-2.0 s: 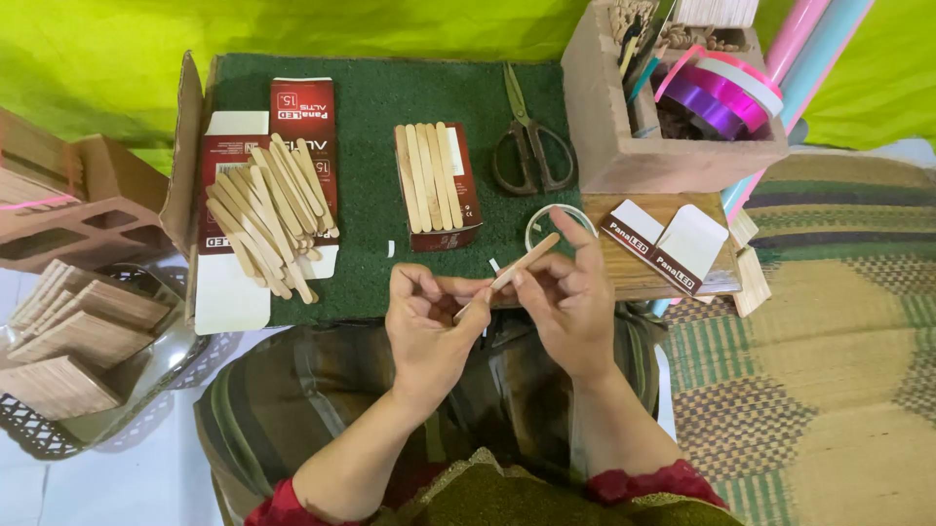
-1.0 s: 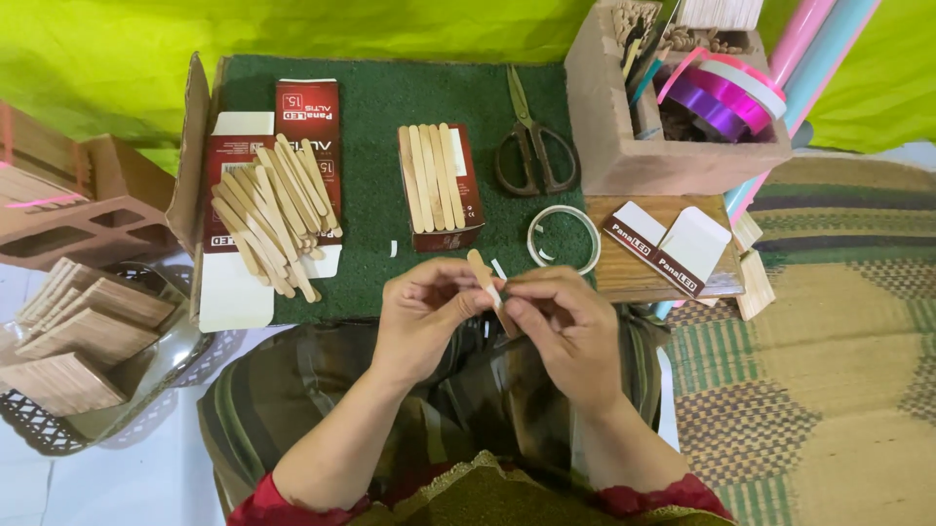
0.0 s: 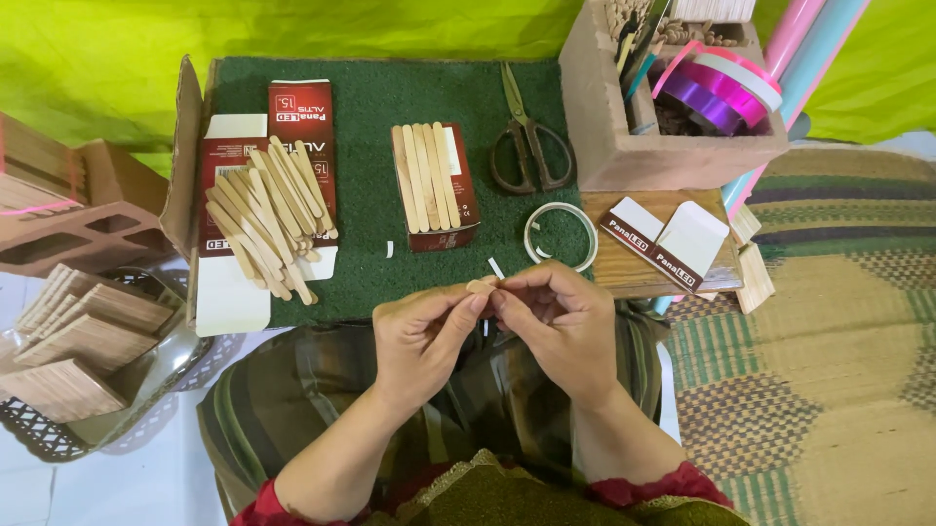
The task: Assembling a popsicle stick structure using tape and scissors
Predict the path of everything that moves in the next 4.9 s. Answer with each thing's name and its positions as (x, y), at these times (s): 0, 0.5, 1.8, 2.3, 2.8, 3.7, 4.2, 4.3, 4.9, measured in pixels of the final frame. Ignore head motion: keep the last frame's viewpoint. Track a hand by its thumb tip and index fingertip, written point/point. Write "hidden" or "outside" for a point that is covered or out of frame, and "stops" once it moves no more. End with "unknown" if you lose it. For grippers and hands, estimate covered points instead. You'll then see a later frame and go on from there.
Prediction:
left hand: (486, 294)/(495, 291) (481, 287)/(491, 287) (481, 275)/(489, 280) (481, 273)/(488, 278) (481, 273)/(489, 277) (475, 288)/(482, 286) stops
right hand: (501, 295)/(505, 281) (491, 291)/(498, 279) (499, 281)/(504, 276) (496, 281)/(501, 273) (494, 282)/(501, 276) stops

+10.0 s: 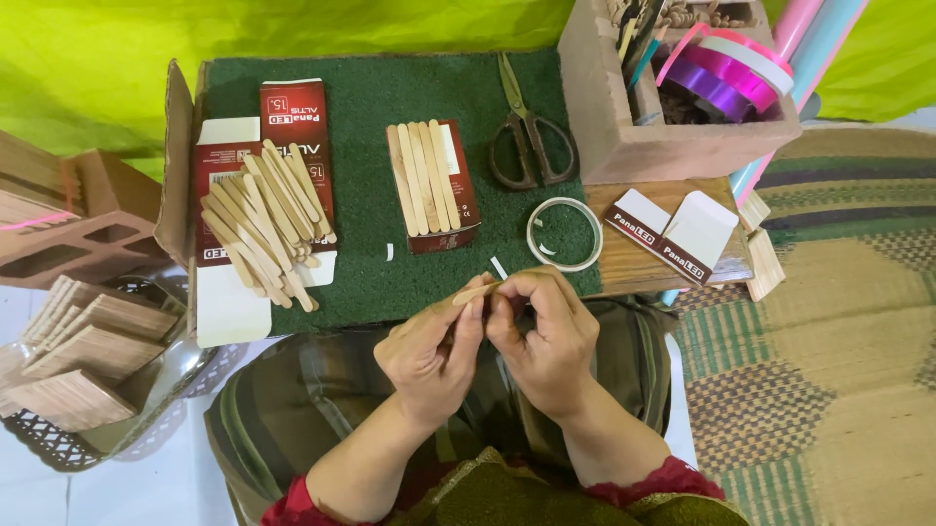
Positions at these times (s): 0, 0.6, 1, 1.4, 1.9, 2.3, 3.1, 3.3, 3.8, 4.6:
wooden popsicle stick: (486, 289) (473, 281) (464, 272) (474, 284) (468, 275) (467, 273) (463, 279) stops
white tape backing strip: hidden (494, 280) (485, 272) (487, 281) (490, 277) (491, 278) (484, 289) (480, 288) (485, 293) (498, 298)
left hand: (477, 300)/(482, 296) (460, 288)/(464, 283) (445, 280)/(453, 276) (465, 297)/(468, 294) (459, 279)/(464, 280) (458, 278)/(462, 276) (470, 284)/(457, 270) (466, 282)/(456, 271) (431, 273)/(451, 258) (447, 261)/(460, 282)
right hand: (501, 287)/(503, 295) (512, 285)/(515, 292) (524, 277)/(521, 280) (504, 283)/(500, 292) (501, 280)/(495, 291) (496, 286)/(493, 287) (516, 290)/(513, 288) (510, 292)/(510, 290) (508, 299)/(507, 294) (518, 294)/(509, 315)

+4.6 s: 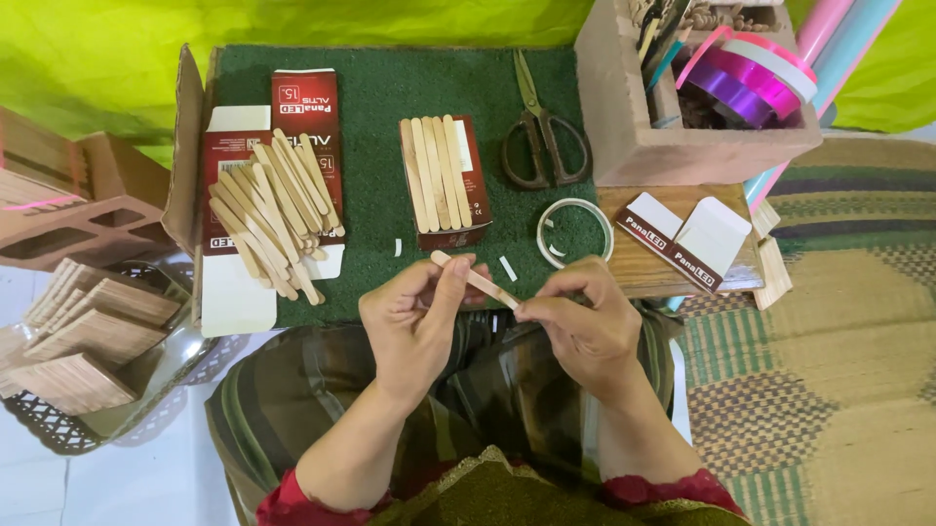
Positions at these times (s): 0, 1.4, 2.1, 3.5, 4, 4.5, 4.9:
wooden popsicle stick: (477, 281) (464, 266) (485, 242) (472, 167) stops
white tape backing strip: (510, 300) (549, 220) (560, 242) (543, 172) (547, 162) (538, 159) (534, 158)
left hand: (461, 260)/(473, 281) (442, 237)/(450, 259) (459, 201)/(447, 181) (467, 110)/(466, 75) (466, 109)/(461, 66) (459, 115)/(462, 67) (458, 116)/(459, 71)
right hand: (532, 296)/(521, 317) (530, 242)/(554, 236) (513, 273)/(548, 250) (481, 228)/(534, 175) (478, 226)/(537, 165) (477, 225)/(529, 162) (476, 223)/(526, 162)

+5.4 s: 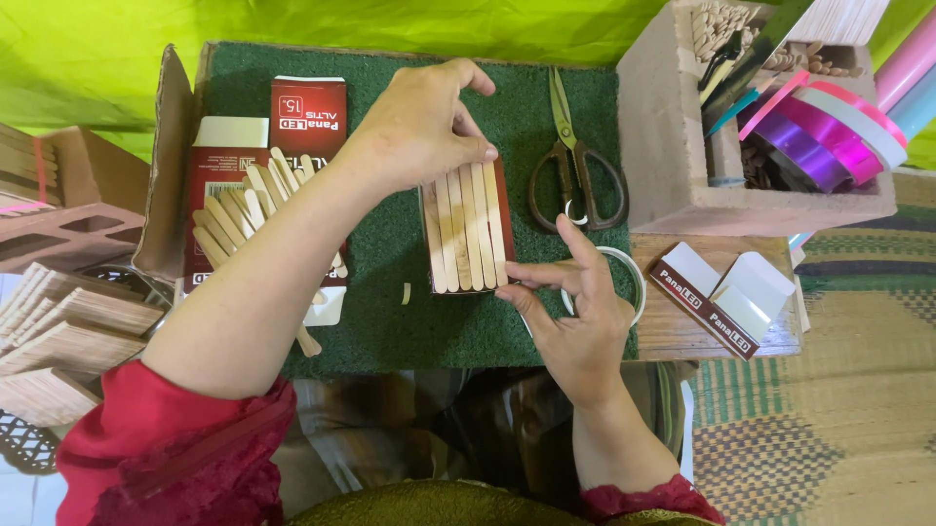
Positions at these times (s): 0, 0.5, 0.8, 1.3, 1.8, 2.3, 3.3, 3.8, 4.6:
white tape backing strip: (572, 216) (554, 235) (559, 224) (558, 221) (544, 220) (539, 218) (536, 222) (538, 216) (500, 233)
left hand: (495, 158)/(492, 98) (491, 157)/(487, 99) (482, 142)/(484, 95) (479, 152)/(482, 99) (486, 173)/(481, 105) (503, 203)/(474, 110) (492, 209)/(470, 115) (493, 207)/(471, 118) (493, 213)/(472, 123)
right hand: (500, 285)/(563, 223) (493, 283)/(544, 244) (494, 287)/(552, 234) (496, 284)/(548, 231) (493, 284)/(537, 233) (493, 283)/(534, 233) (495, 282)/(524, 228) (485, 284)/(525, 222) (467, 292)/(484, 239)

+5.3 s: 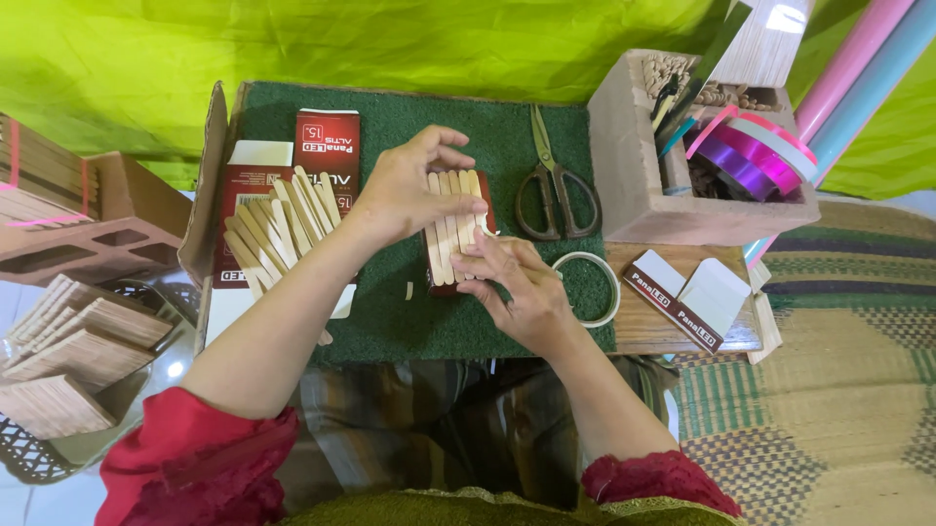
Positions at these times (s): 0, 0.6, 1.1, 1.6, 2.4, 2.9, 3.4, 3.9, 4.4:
white tape backing strip: (486, 229) (484, 221) (484, 223) (485, 224) (458, 196) (457, 190) (488, 229) (494, 220) (489, 210)
left hand: (480, 208)/(466, 142) (440, 173)/(450, 145) (464, 174)/(452, 142) (467, 178)/(452, 146) (471, 182)/(455, 143) (466, 182)/(455, 145) (474, 187)/(458, 143) stops
right hand: (458, 279)/(472, 231) (460, 280)/(473, 220) (458, 282)/(471, 221) (459, 282)/(470, 222) (429, 295)/(453, 210) (426, 291)/(453, 204) (441, 309)/(466, 227) (462, 336)/(467, 232) (451, 299)/(469, 217)

